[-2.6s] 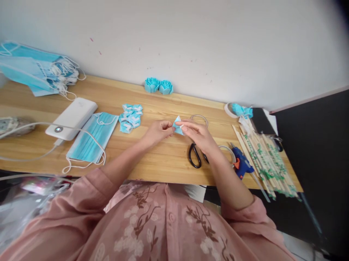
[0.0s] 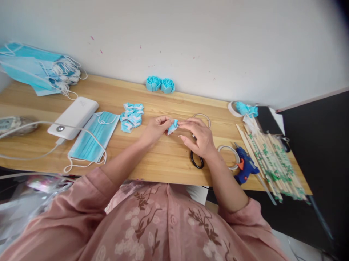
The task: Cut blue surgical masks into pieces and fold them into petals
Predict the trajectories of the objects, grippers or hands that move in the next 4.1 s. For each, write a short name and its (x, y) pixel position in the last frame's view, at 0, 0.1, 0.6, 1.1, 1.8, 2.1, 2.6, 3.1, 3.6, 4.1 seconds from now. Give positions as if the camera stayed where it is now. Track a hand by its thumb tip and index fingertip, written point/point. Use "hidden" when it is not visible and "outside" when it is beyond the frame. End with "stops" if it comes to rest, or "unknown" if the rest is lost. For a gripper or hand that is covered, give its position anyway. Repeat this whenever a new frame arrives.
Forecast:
folded blue mask piece: (173, 127) (173, 127) (175, 127) (174, 127) (175, 125) (174, 125) (176, 129) (177, 132) stops
left hand: (175, 120)/(171, 129) (176, 120)/(171, 129) (178, 122)/(174, 129) (179, 121)/(173, 129) (180, 124)/(174, 130) (178, 125)/(173, 130) (179, 129)/(175, 134) (179, 132)/(176, 136) (179, 134)/(176, 137) (180, 135)/(176, 138)
right hand: (181, 137)/(176, 127) (182, 136)/(179, 123) (192, 124)/(188, 115) (195, 124)/(188, 116) (194, 126)/(187, 114) (193, 125)/(186, 116) (190, 124)/(187, 124) (184, 130)/(179, 130) stops

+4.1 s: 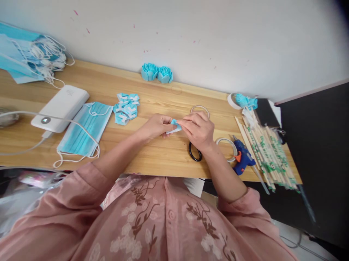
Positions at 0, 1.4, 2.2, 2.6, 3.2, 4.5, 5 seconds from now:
folded blue mask piece: (174, 125) (173, 124) (175, 124) (176, 122) (177, 124) (173, 115) (174, 115)
left hand: (178, 127)/(174, 131) (175, 125)/(173, 128) (179, 125)/(171, 130) (177, 125)/(172, 130) (177, 122)/(175, 128) (174, 111)/(169, 117) (176, 112)/(171, 118)
right hand: (181, 123)/(175, 123) (183, 121)/(175, 123) (177, 124)/(175, 114) (179, 122)/(175, 113) (180, 119)/(180, 122) (184, 121)/(180, 113) (176, 121)/(171, 122)

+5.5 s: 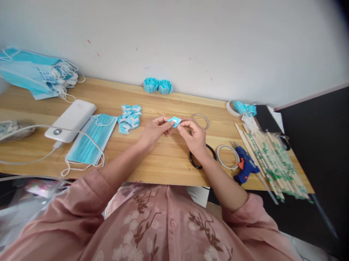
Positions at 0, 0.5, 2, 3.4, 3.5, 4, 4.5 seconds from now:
folded blue mask piece: (174, 122) (175, 123) (176, 125) stops
left hand: (176, 122)/(172, 127) (177, 123)/(172, 128) (180, 125)/(175, 128) (180, 129)/(175, 133) (180, 129)/(174, 133) (178, 130)/(174, 134) (179, 129)/(174, 127)
right hand: (179, 127)/(179, 128) (178, 127)/(180, 130) (179, 129)/(176, 118) (182, 129)/(178, 128) (183, 129)/(178, 128) (183, 128)/(180, 124) (181, 128)/(178, 120)

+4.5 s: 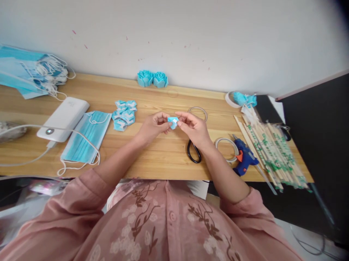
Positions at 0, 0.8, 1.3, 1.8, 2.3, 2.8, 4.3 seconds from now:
left hand: (175, 124)/(170, 122) (173, 124)/(173, 112) (174, 125)/(174, 111) (176, 124)/(171, 127) (172, 123)/(167, 128) (173, 123)/(168, 128) (177, 125)/(172, 129)
right hand: (177, 123)/(174, 114) (174, 126)/(171, 115) (173, 128)/(169, 117) (176, 124)/(173, 113) stops

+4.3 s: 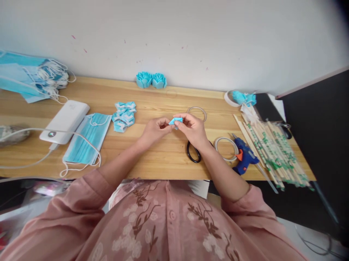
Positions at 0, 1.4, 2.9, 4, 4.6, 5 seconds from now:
small white tape piece: hidden hidden (197, 121) (177, 124) hidden hidden
right hand: (174, 122)/(173, 118) (203, 119)/(198, 117) (199, 122)/(198, 125) (186, 125)/(182, 124) (190, 124)/(189, 127) (178, 125)/(179, 125)

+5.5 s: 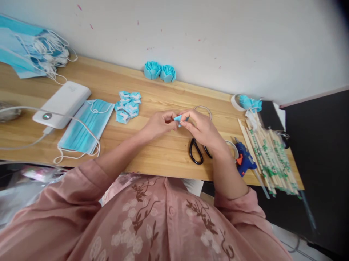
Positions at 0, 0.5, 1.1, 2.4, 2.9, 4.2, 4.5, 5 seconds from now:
folded blue mask piece: (178, 120) (178, 120) (178, 121) (178, 121) (178, 119) (180, 115) stops
left hand: (179, 125)/(176, 126) (178, 126)/(176, 127) (177, 126)/(176, 127) (179, 125)/(177, 126) (178, 123)/(174, 125) (177, 114)/(172, 119) (177, 118)/(172, 120) (180, 117)/(173, 121)
right hand: (181, 122)/(181, 124) (181, 122)/(179, 123) (181, 121)/(181, 123) (181, 120)/(180, 123) (180, 121)/(178, 121) (179, 120)/(183, 121) (185, 114)/(186, 118) (180, 118)/(186, 124)

